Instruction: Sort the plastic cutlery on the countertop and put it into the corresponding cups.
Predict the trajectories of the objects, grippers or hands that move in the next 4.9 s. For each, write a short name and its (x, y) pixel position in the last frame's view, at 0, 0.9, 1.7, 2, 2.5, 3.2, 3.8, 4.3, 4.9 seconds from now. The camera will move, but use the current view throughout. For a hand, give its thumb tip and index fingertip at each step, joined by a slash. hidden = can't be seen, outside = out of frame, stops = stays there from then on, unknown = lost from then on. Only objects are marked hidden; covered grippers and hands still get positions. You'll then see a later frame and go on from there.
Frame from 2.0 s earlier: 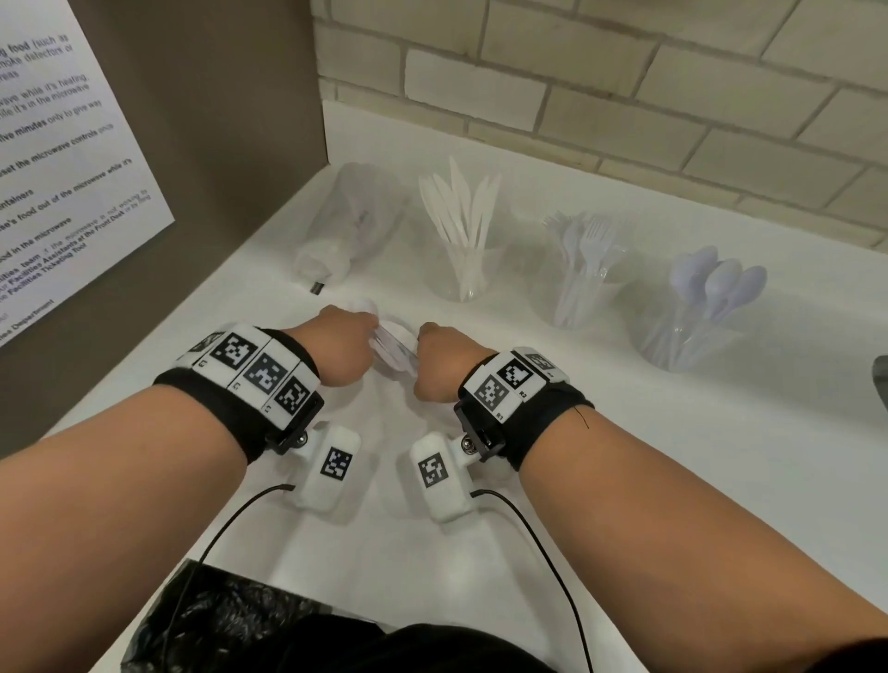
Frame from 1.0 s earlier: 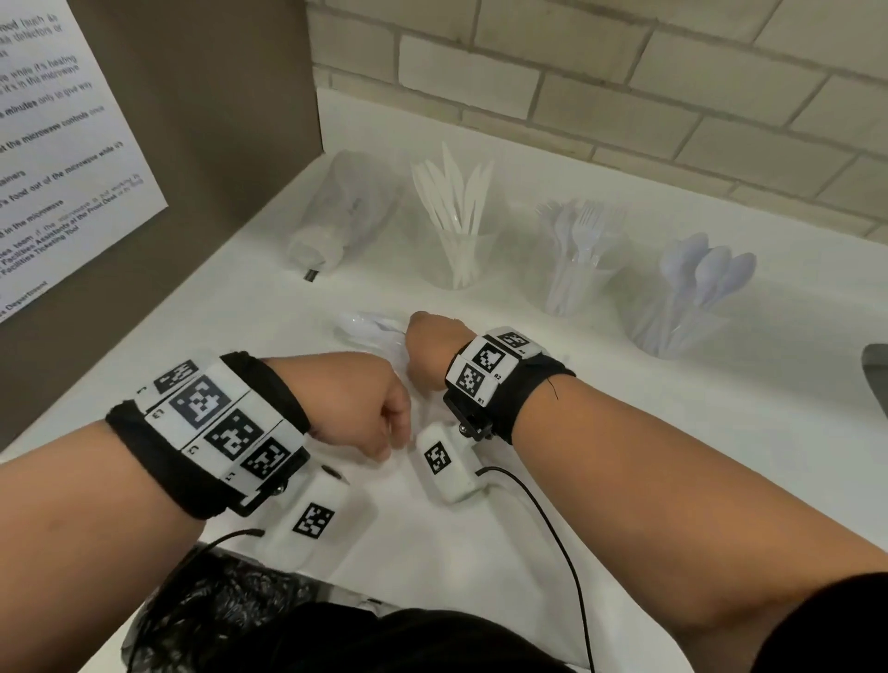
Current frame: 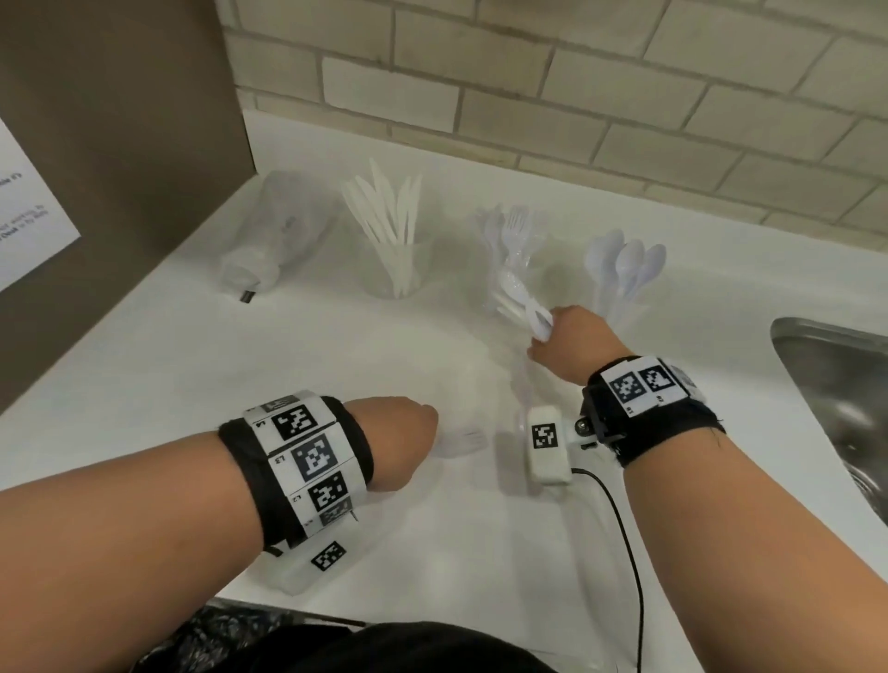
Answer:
bunch of white plastic cutlery: (527, 314) (475, 367) (509, 240) (491, 217) (455, 219) (402, 266) (383, 294) (383, 306) (392, 327)
few white plastic knives: hidden hidden hidden hidden hidden hidden hidden (538, 123) (583, 144)
single white plastic utensil: (455, 443) (421, 349) (463, 296) hidden hidden hidden hidden hidden hidden
left hand: (402, 447)/(409, 437) (416, 362)/(406, 367) (450, 299)/(463, 297) (411, 262)/(470, 309) (373, 265)/(448, 289) (456, 298)/(463, 285) (431, 298)/(427, 301) (425, 301)/(417, 321) (430, 333)/(432, 353)
right hand: (532, 343)/(544, 340) (504, 383)/(505, 375) (465, 246)/(469, 263) (458, 202)/(451, 215) (400, 242)/(429, 220) (373, 356)/(354, 309) (384, 252)/(405, 231) (523, 132)/(519, 138) (587, 101)/(571, 112)

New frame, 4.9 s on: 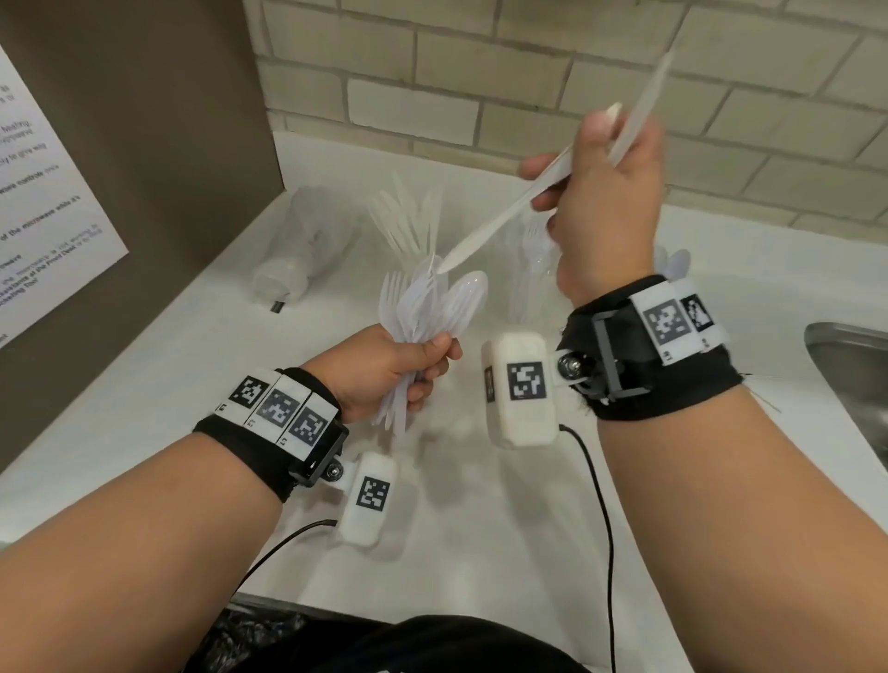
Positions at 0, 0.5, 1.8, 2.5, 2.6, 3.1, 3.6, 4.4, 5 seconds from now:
bunch of white plastic cutlery: (418, 333) (422, 318) (402, 320) (402, 316) (392, 317) (331, 294) (342, 292) (391, 291) (403, 280)
few white plastic knives: (604, 153) (493, 231) (504, 270) (499, 261) (521, 224) (449, 95) hidden hidden hidden
left hand: (454, 339)/(457, 358) (451, 327)/(467, 337) (424, 319)/(425, 338) (428, 306)/(441, 335) (419, 309)/(430, 339) (369, 292)/(354, 320) (381, 297)/(361, 317) (417, 279)/(435, 311) (441, 309)/(430, 312)
right hand: (607, 111)/(591, 122) (450, 244)/(479, 266) (450, 273)/(440, 273) (481, 236)/(472, 247) (514, 194)/(502, 197) (451, 71)/(443, 62) (407, 163)/(431, 145) (483, 199)/(466, 225) (409, 255)/(423, 273)

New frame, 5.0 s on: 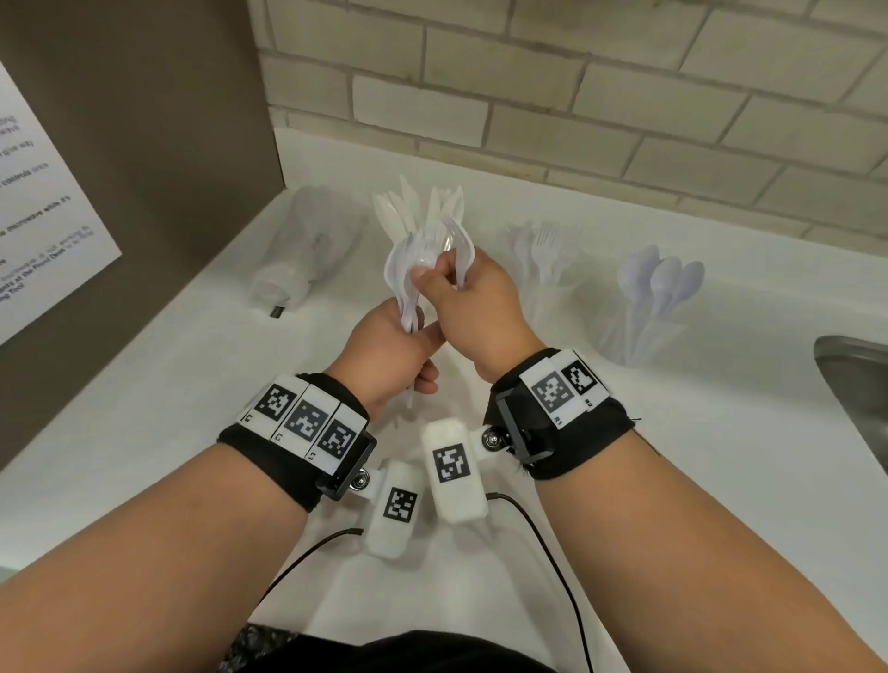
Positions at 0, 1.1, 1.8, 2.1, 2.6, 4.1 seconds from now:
bunch of white plastic cutlery: (411, 291) (411, 278) (418, 289) (424, 291) (404, 281) (462, 304)
few white plastic forks: (462, 264) (527, 231) (486, 274) (499, 273) (527, 278) hidden
left hand: (450, 322)/(437, 324) (431, 291)/(432, 307) (436, 281)/(437, 325) (435, 284)/(466, 317) (434, 297)/(437, 320) (468, 315)/(479, 332)
right hand: (418, 266)/(432, 285) (507, 232)/(518, 230) (434, 280)/(441, 307) (445, 271)/(456, 294) (494, 280)/(489, 267) (533, 214)/(531, 201)

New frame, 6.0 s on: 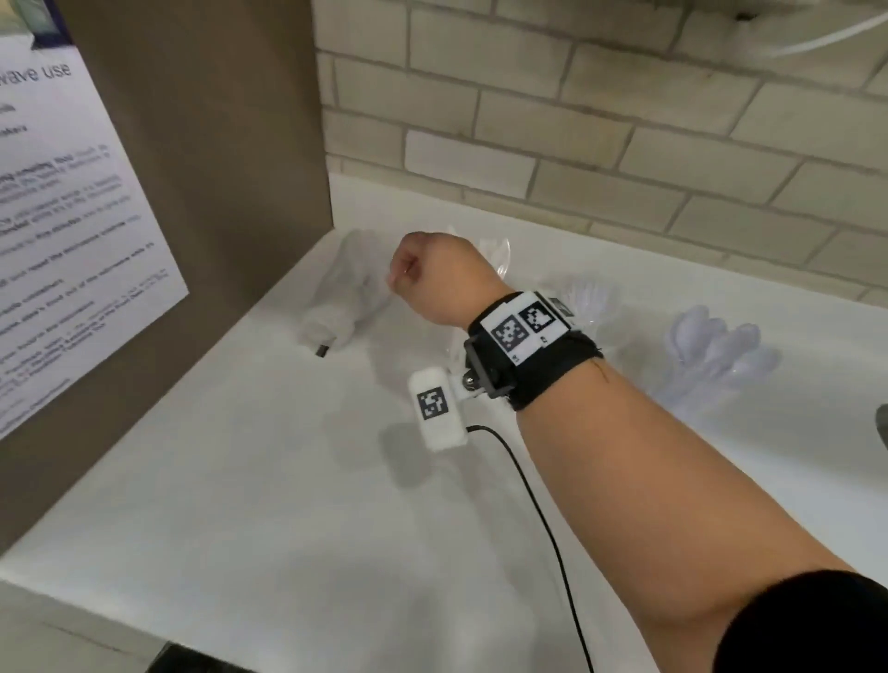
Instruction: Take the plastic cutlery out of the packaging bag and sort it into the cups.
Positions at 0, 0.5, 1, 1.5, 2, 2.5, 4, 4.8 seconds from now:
translucent bag with black zipper: (347, 291) (379, 332) (418, 382) (467, 443) (473, 404) (498, 416) (512, 326) (509, 351)

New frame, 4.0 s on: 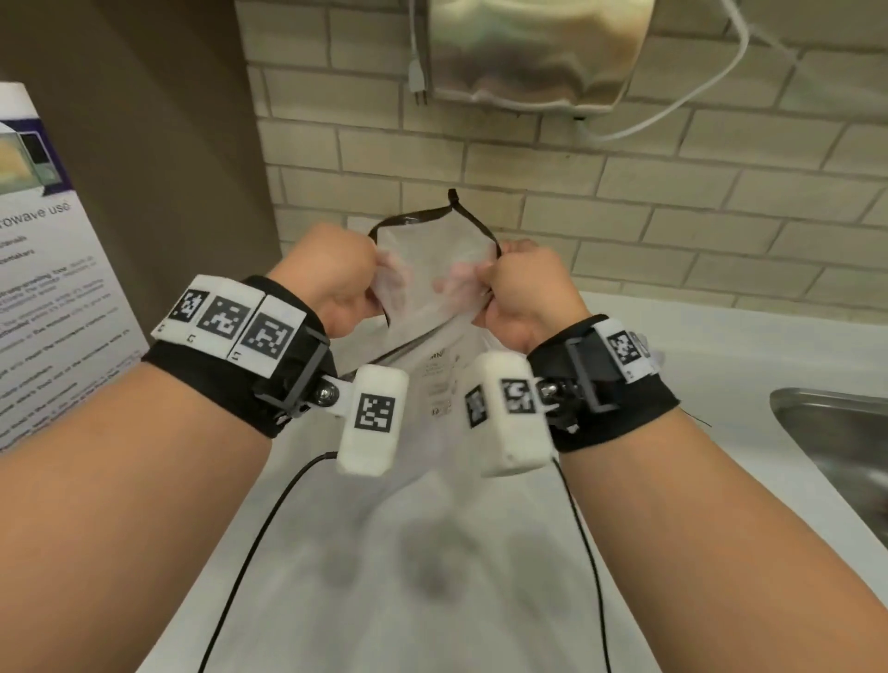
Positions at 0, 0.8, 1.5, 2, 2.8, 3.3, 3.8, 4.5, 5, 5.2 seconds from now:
translucent bag with black zipper: (427, 354) (434, 377) (430, 388) (429, 423) (381, 467) (363, 464) (361, 474) (359, 468) (357, 462) (358, 460)
thick bunch of mixed plastic cutlery: hidden hidden hidden hidden hidden hidden (360, 477) (352, 466) (352, 456) (352, 464)
left hand: (369, 258)/(392, 252) (400, 343)/(402, 305) (387, 393)/(420, 372) (404, 404)/(408, 403) (355, 482)/(327, 461) (351, 493)/(321, 456) (346, 508)/(328, 457) (342, 506)/(331, 450) (325, 502)/(323, 436) (326, 498)/(321, 429)
right hand: (484, 272)/(472, 252) (445, 319)/(445, 325) (463, 377)/(442, 347) (485, 419)/(431, 381) (423, 487)/(384, 426) (361, 429)/(348, 421) (367, 509)/(379, 479) (357, 495)/(367, 467) (368, 478)/(363, 452) (370, 485)/(377, 471)

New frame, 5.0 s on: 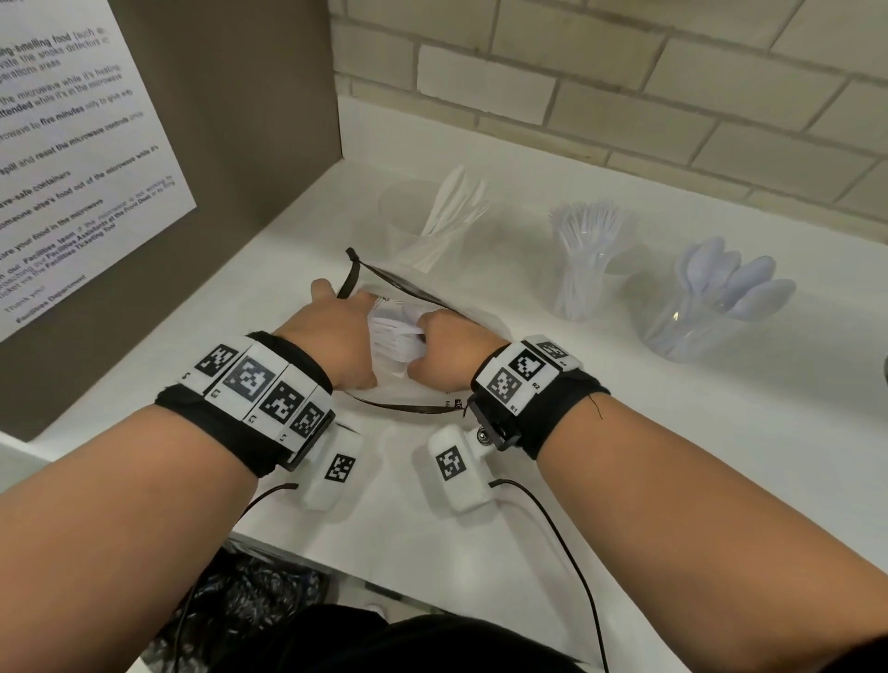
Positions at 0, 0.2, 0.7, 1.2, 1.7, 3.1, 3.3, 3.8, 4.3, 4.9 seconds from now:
translucent bag with black zipper: (402, 344) (403, 342) (404, 347) (402, 342) (409, 330) (416, 352) (389, 343) (291, 276) (245, 269) (245, 269)
thick bunch of mixed plastic cutlery: (398, 337) (399, 345) (400, 350) (406, 322) (420, 308) (500, 257) (528, 198) (493, 223) (492, 171) (458, 249)
left hand: (365, 378)/(368, 310) (367, 375)/(367, 302) (377, 383)/(371, 308) (348, 322)/(373, 290) (334, 315)/(357, 292) (386, 391)/(389, 311) (378, 382)/(341, 316) (252, 227)/(213, 226) (413, 241)/(489, 278) (518, 277)/(517, 262)
right hand: (413, 363)/(409, 335) (415, 370)/(425, 358) (421, 377)/(410, 354) (418, 354)/(412, 335) (425, 343)/(420, 333) (454, 276)/(459, 261) (481, 204)/(491, 194) (449, 238)/(458, 245) (432, 212)/(441, 195) (417, 338)/(400, 292)

